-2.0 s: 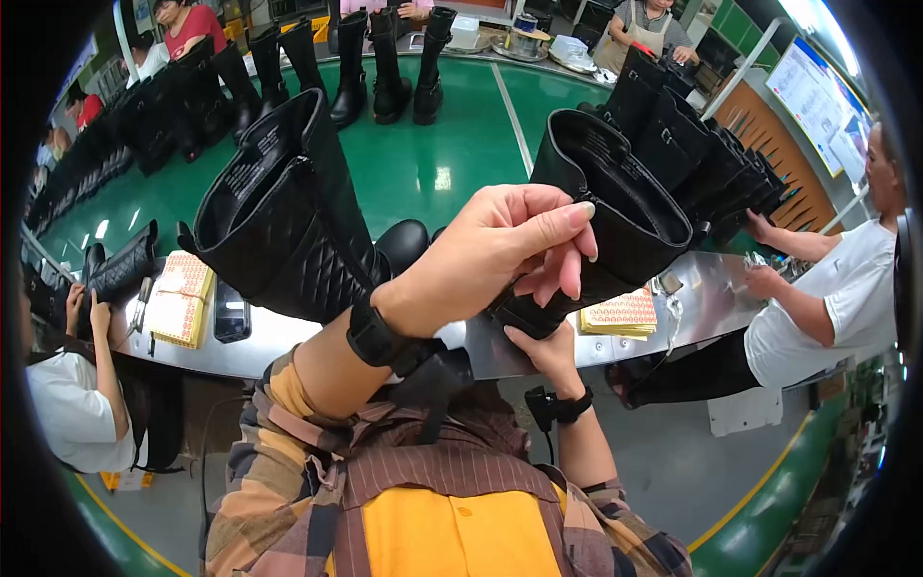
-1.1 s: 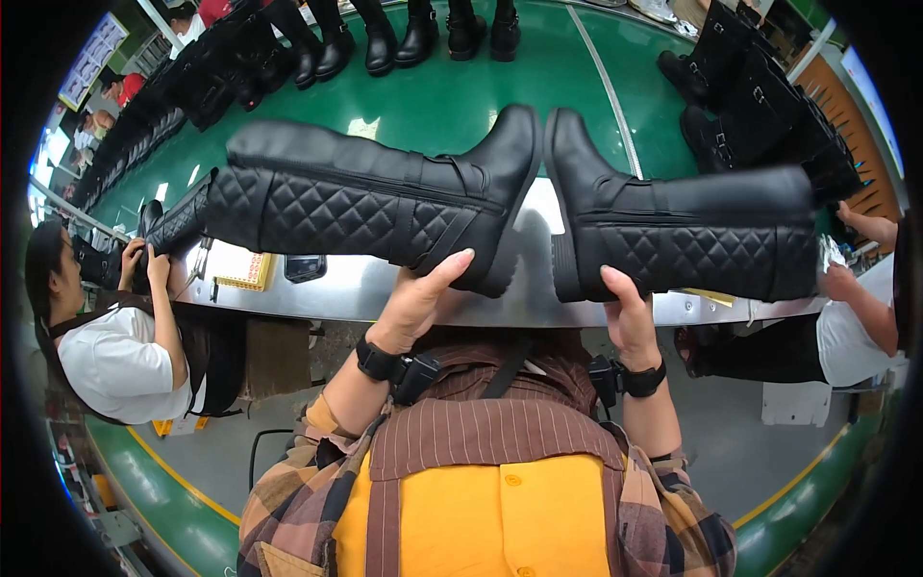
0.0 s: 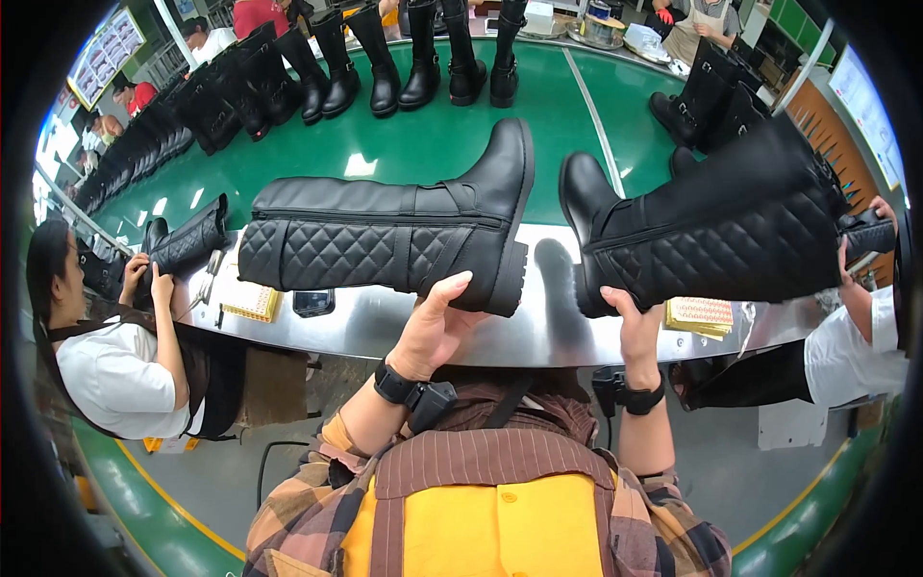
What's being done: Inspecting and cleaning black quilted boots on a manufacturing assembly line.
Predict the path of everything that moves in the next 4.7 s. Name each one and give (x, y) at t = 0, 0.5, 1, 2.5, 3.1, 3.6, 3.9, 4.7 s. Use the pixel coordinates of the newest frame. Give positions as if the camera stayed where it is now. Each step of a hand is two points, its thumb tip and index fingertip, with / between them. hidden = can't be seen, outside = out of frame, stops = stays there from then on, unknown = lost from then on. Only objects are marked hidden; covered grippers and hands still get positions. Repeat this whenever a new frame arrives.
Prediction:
black quilted boot: (404, 231) (405, 240) (400, 266) (317, 269) (601, 273) (570, 157) (474, 108) (478, 119)
black quilted boot: (692, 231) (669, 219) (687, 216) (462, 247) (634, 203) (670, 135) (560, 111) (559, 116)
left hand: (461, 273)/(495, 263) (467, 318)/(490, 301) (475, 340)/(492, 302) (491, 299)/(490, 280) (476, 194)/(476, 160) (456, 185)/(493, 181) (439, 178)/(474, 170) (437, 179)/(468, 172)
right hand: (610, 292)/(612, 276) (604, 320)/(623, 326) (536, 255)/(546, 281) (544, 290)/(568, 236) (583, 136)/(554, 131) (587, 192)/(553, 182) (596, 196)/(569, 187) (597, 194)/(572, 186)

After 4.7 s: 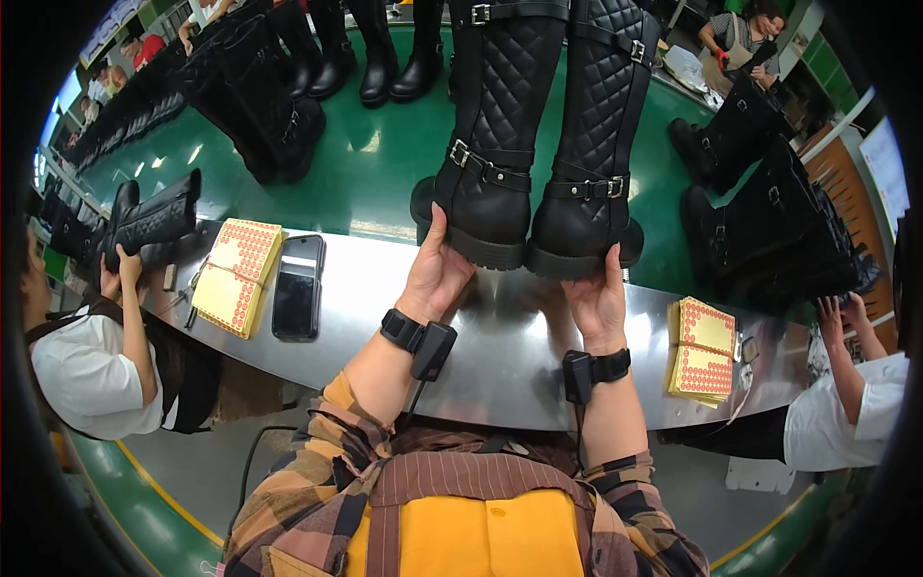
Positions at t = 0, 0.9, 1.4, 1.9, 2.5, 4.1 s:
black quilted boot: (493, 137) (545, 148) (651, 278) (643, 60) (601, 60) (626, 107)
black quilted boot: (591, 144) (624, 179) (686, 341) (662, 108) (559, 55) (595, 86)
black quilted boot: (750, 231) (750, 231) (750, 231) (750, 231) (750, 231) (644, 366)
left hand: (433, 206)/(472, 197) (455, 219)/(511, 219) (544, 298)/(573, 306) (503, 259)/(521, 265) (500, 273)/(516, 277) (597, 380)/(576, 253)
right hand: (618, 247)/(590, 230) (588, 265)/(603, 231) (621, 363)/(615, 301) (613, 91)/(638, 92) (542, 134)/(561, 112) (712, 454)/(776, 332)

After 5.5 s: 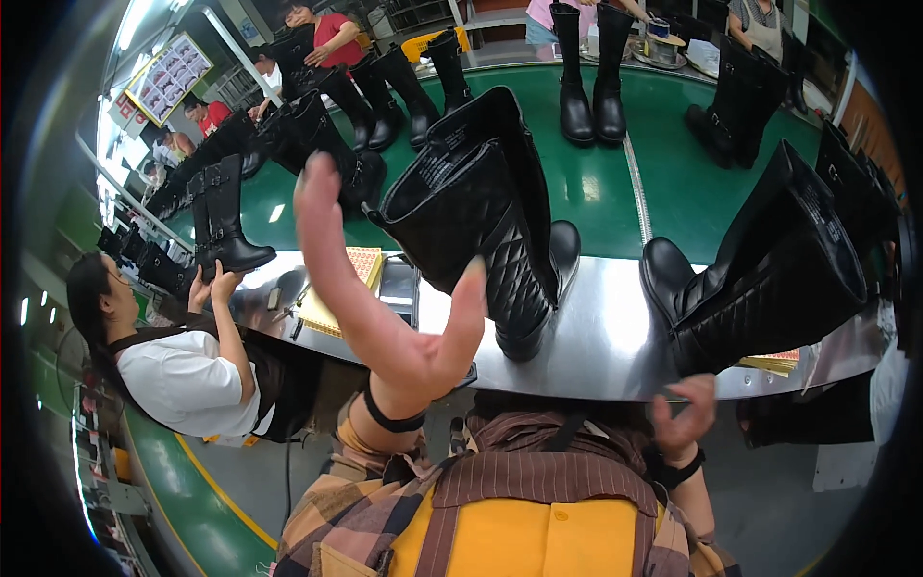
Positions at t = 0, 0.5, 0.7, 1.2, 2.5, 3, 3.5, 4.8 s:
black quilted boot: (483, 231) (473, 293) (479, 310) (479, 308) (482, 240) (475, 234) (494, 245) (510, 234)
left hand: (462, 284)/(337, 212) (411, 452)/(434, 433) (381, 452)/(399, 437) (427, 448)/(451, 423) (531, 355)/(509, 324) (534, 353)/(508, 321) (530, 350)/(497, 319) (672, 338)/(674, 357)
right hand: (660, 394)/(685, 385) (540, 255)/(544, 245) (569, 237)/(576, 266) (503, 234)/(573, 137) (548, 311)/(549, 339) (536, 252)/(539, 297) (650, 361)/(662, 360) (669, 364)/(681, 337)

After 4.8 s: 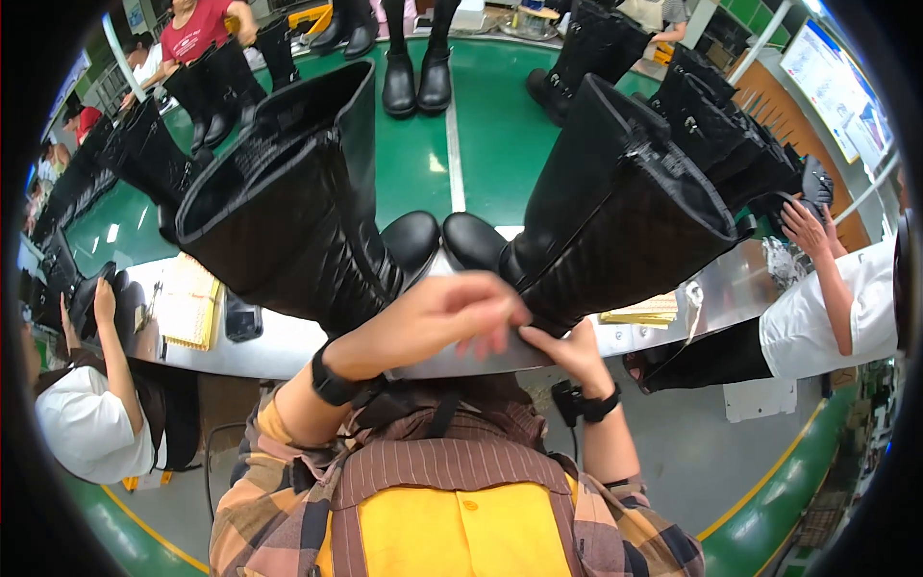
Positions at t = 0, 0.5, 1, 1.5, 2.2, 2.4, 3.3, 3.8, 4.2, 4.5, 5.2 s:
black quilted boot: (310, 216) (295, 226) (319, 160) (311, 169) (409, 278) (418, 288) (293, 294) (382, 103) (384, 117) (386, 119) (385, 106)
black quilted boot: (606, 224) (582, 227) (550, 163) (548, 168) (503, 274) (508, 277) (390, 283) (484, 109) (473, 112) (476, 111) (482, 99)
left hand: (502, 308)/(513, 327) (375, 337)/(355, 295) (361, 185)/(391, 176) (385, 220)/(393, 195) (344, 204)/(396, 203) (350, 204)/(403, 209) (360, 204)/(403, 203) (349, 194)/(385, 182) stops
right hand: (526, 330)/(536, 301) (512, 335)/(520, 296) (503, 204)/(480, 192) (476, 224)/(470, 201) (480, 217)/(464, 197) (485, 214)/(473, 193) (466, 222)/(461, 196) (511, 194)/(476, 186) (515, 192)/(492, 190) stops

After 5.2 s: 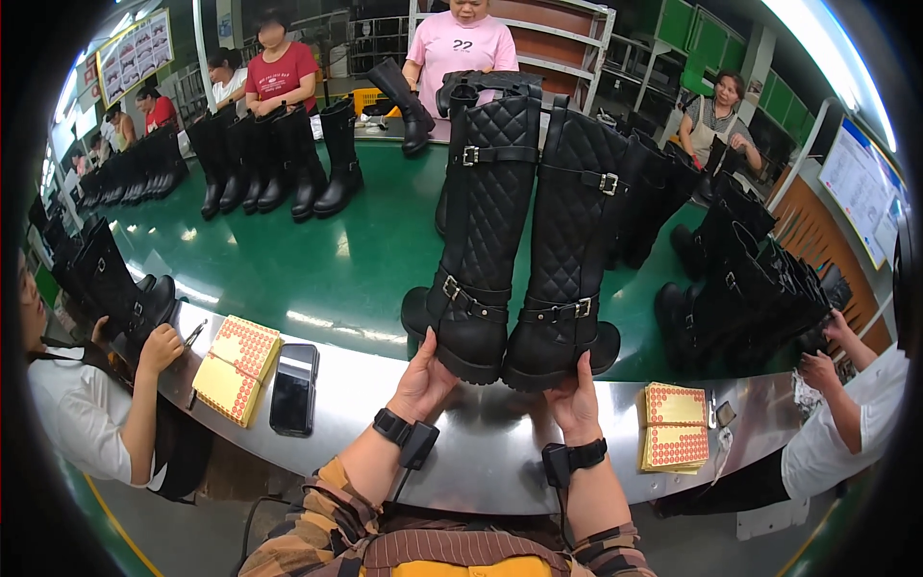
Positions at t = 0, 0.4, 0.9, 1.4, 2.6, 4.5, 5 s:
black quilted boot: (479, 245) (512, 294) (551, 402) (574, 167) (532, 188) stops
black quilted boot: (570, 252) (574, 312) (532, 471) (581, 208) (499, 192) stops
left hand: (428, 328)/(457, 321) (442, 337)/(478, 331) (507, 397)/(534, 395) (461, 363)/(476, 364) (463, 368)/(474, 370) (471, 378)/(482, 380) unknown
right hand: (587, 354)/(564, 343) (542, 379)/(570, 339) (565, 435)/(556, 378) (566, 202)/(596, 202) (546, 319)/(549, 301) (536, 238)/(559, 231) (528, 237)/(553, 229)

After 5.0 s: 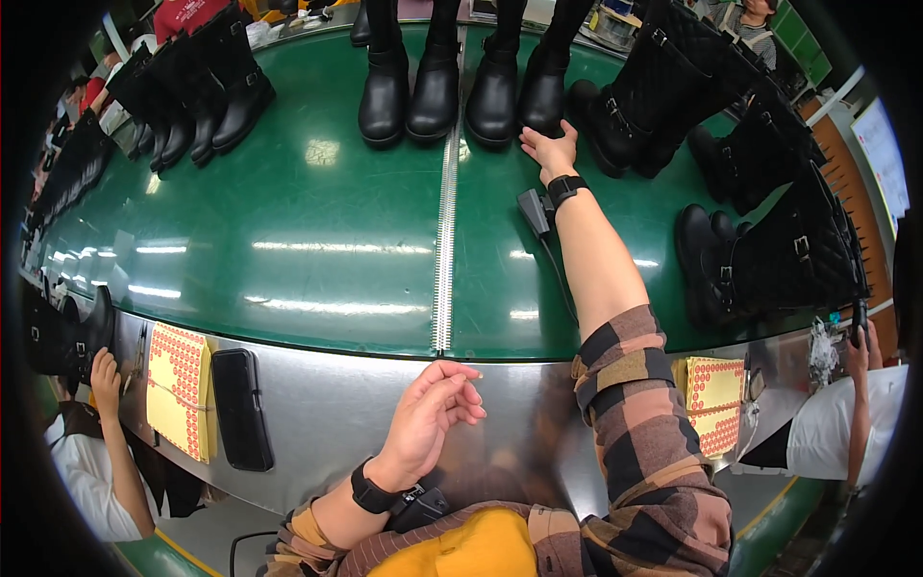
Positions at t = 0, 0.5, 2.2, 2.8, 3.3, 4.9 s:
black quilted boot: (757, 260) (757, 260) (636, 432) (455, 428) (339, 446) (295, 463)
black quilted boot: hidden hidden hidden (700, 385) (698, 407) (704, 462)
right hand: (524, 132)/(558, 122) (549, 139)/(553, 132) unknown

